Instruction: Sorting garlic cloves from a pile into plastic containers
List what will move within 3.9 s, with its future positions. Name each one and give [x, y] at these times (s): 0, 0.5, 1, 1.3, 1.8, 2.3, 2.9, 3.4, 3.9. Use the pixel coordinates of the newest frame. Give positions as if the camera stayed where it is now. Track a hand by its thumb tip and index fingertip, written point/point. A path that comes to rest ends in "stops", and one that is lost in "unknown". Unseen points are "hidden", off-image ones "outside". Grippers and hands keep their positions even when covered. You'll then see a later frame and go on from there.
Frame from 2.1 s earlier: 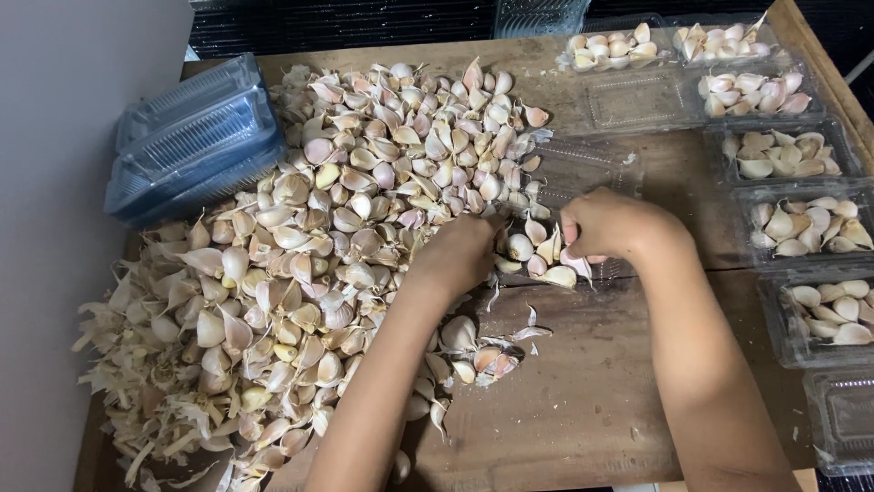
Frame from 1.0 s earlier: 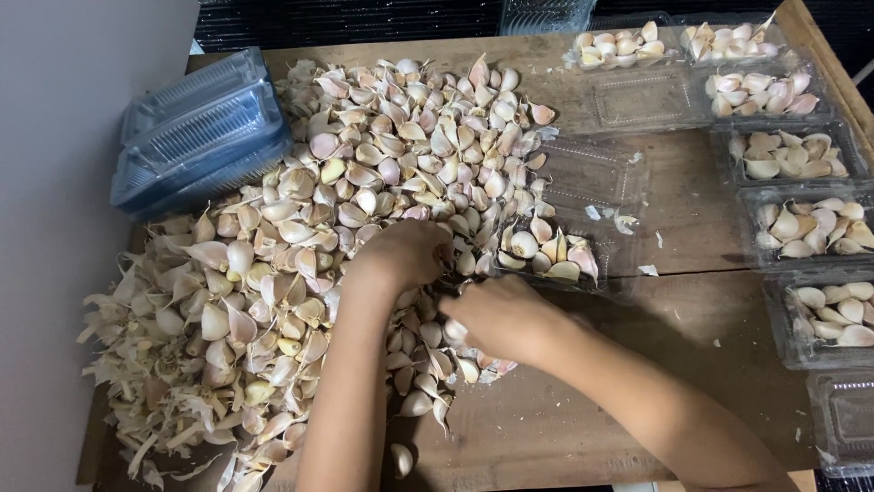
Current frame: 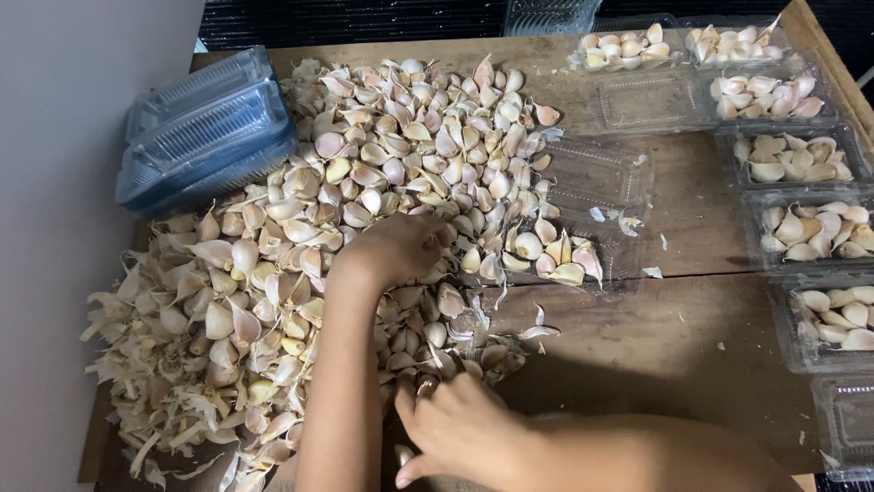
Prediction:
left hand: [425, 258]/[451, 221] [421, 258]/[446, 225] [423, 272]/[442, 253] [422, 275]/[438, 258] [434, 279]/[436, 260] [442, 272]/[445, 258] [572, 310]/[591, 274] [532, 287]/[539, 294] [494, 266]/[498, 265]
right hand: [400, 485]/[402, 384] [462, 361]/[437, 363] [478, 298]/[439, 273] [485, 311]/[463, 308] [473, 299]/[470, 303] [471, 294]/[479, 296] [605, 250]/[631, 259] [588, 260]/[605, 279] [595, 253]/[602, 268]

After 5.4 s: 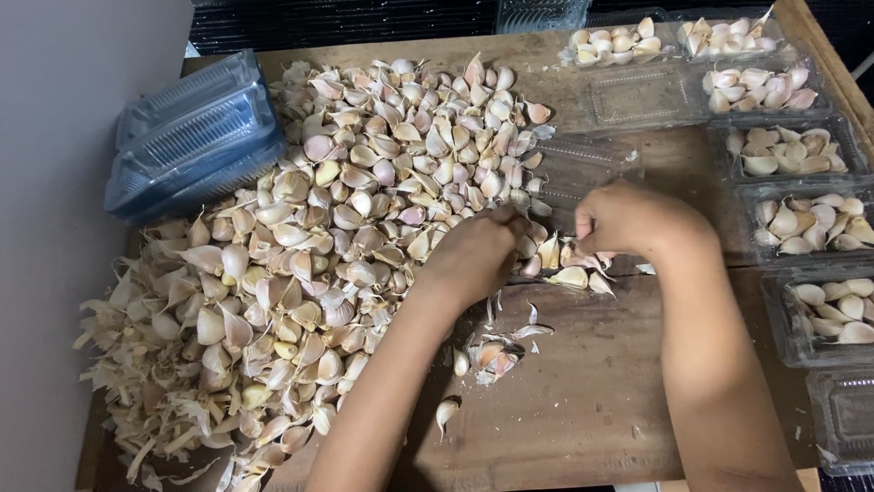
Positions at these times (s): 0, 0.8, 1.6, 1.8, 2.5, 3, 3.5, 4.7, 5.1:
left hand: [509, 261]/[520, 238] [436, 278]/[452, 254] [422, 255]/[436, 248] [433, 256]/[445, 253] [509, 263]/[536, 247] [526, 264]/[541, 236] [512, 260]/[520, 226] [480, 258]/[493, 216] [489, 259]/[479, 181]
right hand: [585, 248]/[586, 247] [487, 285]/[484, 280] [452, 321]/[450, 319] [465, 304]/[466, 308] [579, 264]/[592, 251] [577, 248]/[569, 221] [590, 257]/[584, 238] [612, 212]/[620, 213] [608, 230]/[602, 184]

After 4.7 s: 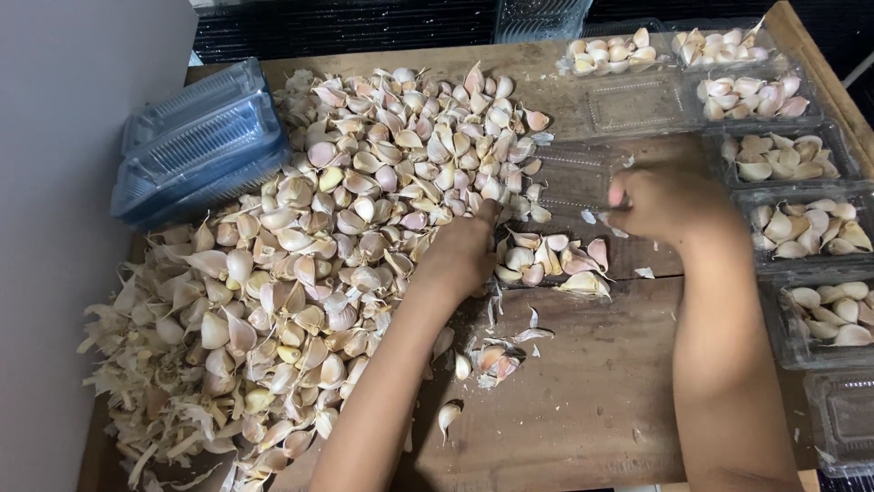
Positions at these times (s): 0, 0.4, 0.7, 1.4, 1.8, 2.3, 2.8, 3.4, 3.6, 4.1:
clear plastic clamshell container: [560, 227] [562, 220] [559, 206] [527, 183] [534, 190] [528, 192] [531, 196] [558, 216] stops
long cream garlic clove: [579, 283] [579, 283] [579, 283] [579, 283] [579, 283] [542, 235] [555, 234] [574, 256] [574, 254] [589, 238]
left hand: [480, 262]/[493, 220] [489, 263]/[480, 186] [502, 234]/[480, 181] [436, 167]/[494, 166] [446, 161]/[477, 186] [455, 165]/[515, 170] [463, 168]/[521, 196] [497, 194]/[496, 187] [516, 222]/[491, 166] [537, 271]/[528, 235]
right hand: [610, 217]/[618, 218] [605, 234]/[600, 189] [614, 206]/[602, 168] [606, 175]/[584, 150] [605, 166]/[609, 128] [559, 244]/[539, 219] [568, 243]/[551, 229] [585, 257]/[574, 248] [585, 252]/[574, 246] [602, 226]/[589, 234]

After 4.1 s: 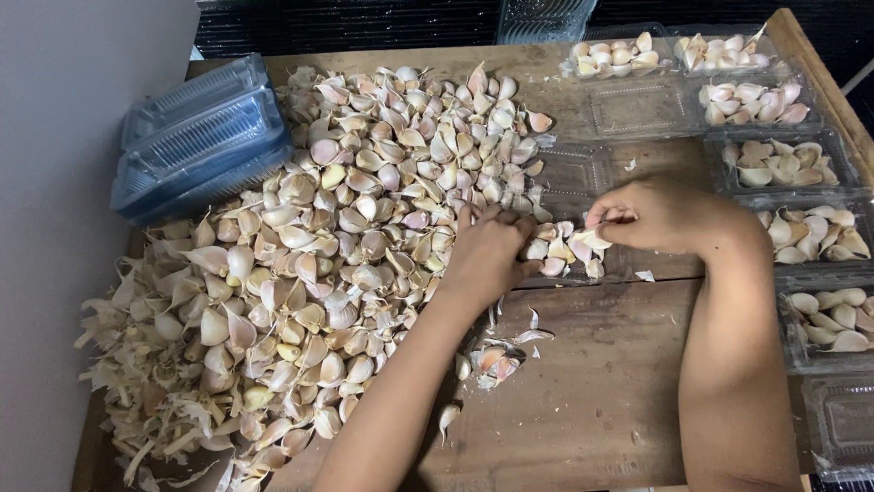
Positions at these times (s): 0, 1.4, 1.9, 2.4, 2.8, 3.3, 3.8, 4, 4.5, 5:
plump white garlic clove: [535, 249] [516, 204] [472, 214] [430, 224] stops
left hand: [538, 273]/[530, 237] [530, 222]/[509, 198] [431, 227]/[431, 188] [405, 249]/[405, 219] [406, 252]/[403, 219] [414, 259]/[408, 222] [413, 258]/[413, 233] [414, 251]/[411, 230] [410, 274]/[410, 256] [409, 269]/[413, 245]
right hand: [604, 229]/[591, 237] [590, 236]/[572, 224] [504, 262]/[492, 250] [466, 292]/[441, 274] [470, 276]/[449, 260] [462, 251]/[451, 240] [440, 306]/[437, 285] [437, 310]/[437, 287] [544, 251]/[551, 239] [542, 256]/[539, 264]

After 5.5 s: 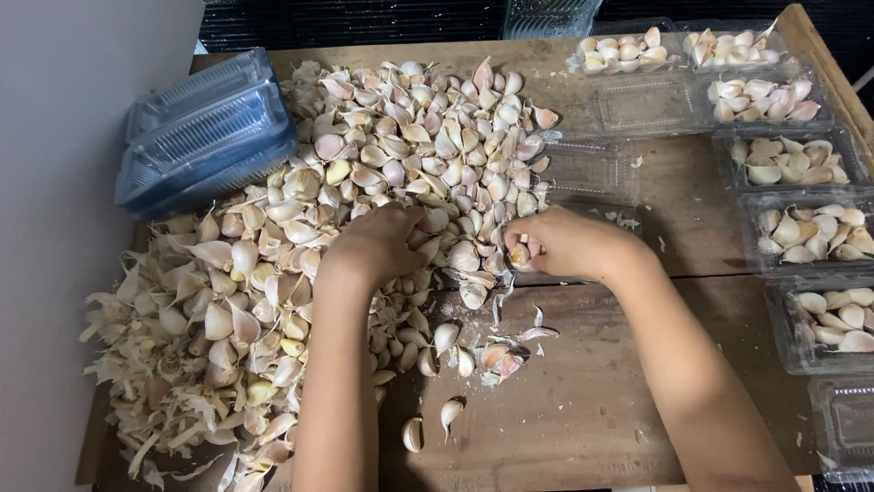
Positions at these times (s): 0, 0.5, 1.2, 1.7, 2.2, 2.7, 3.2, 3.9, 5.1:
small white garlic clove: [472, 295] [472, 295] [450, 319] [523, 253] hidden hidden hidden hidden hidden
left hand: [417, 269]/[420, 247] [402, 271]/[417, 234] [390, 261]/[413, 233] [460, 261]/[459, 252] [498, 281]/[498, 270] [502, 279]/[512, 240] [537, 285]/[543, 269] [530, 291]/[531, 278] [560, 305]/[579, 281]
right hand: [537, 266]/[518, 253] [515, 272]/[503, 265] [466, 332]/[441, 326] [544, 251]/[526, 240] [530, 241]/[524, 239] [567, 251]/[559, 239] [597, 265]/[595, 252] [593, 254]/[589, 239] [601, 258]/[599, 247]

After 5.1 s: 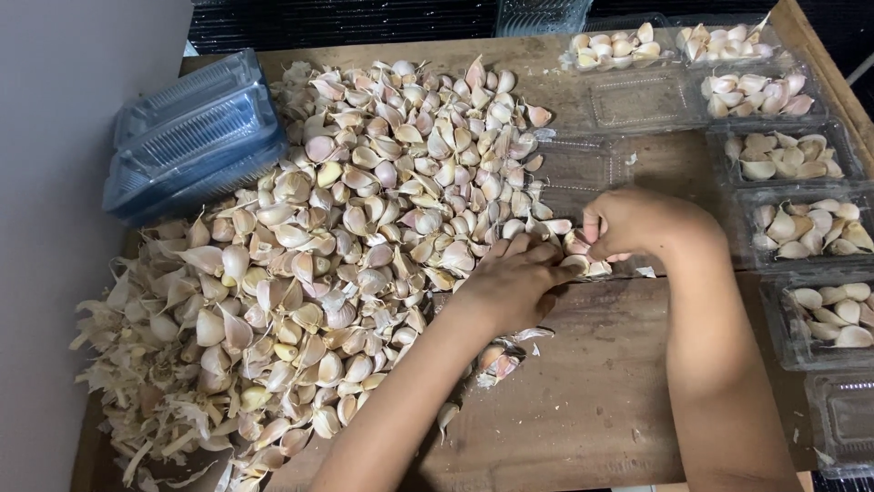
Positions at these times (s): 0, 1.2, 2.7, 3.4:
clear plastic clamshell container: [557, 212] [557, 212] [555, 210] [509, 136]
left hand: [556, 304]/[575, 280] [540, 298]/[546, 281] [495, 251]/[478, 203] [389, 151]/[454, 148]
right hand: [597, 256]/[595, 245] [586, 259]/[587, 254] [610, 225]/[601, 188] [591, 149]/[592, 106]

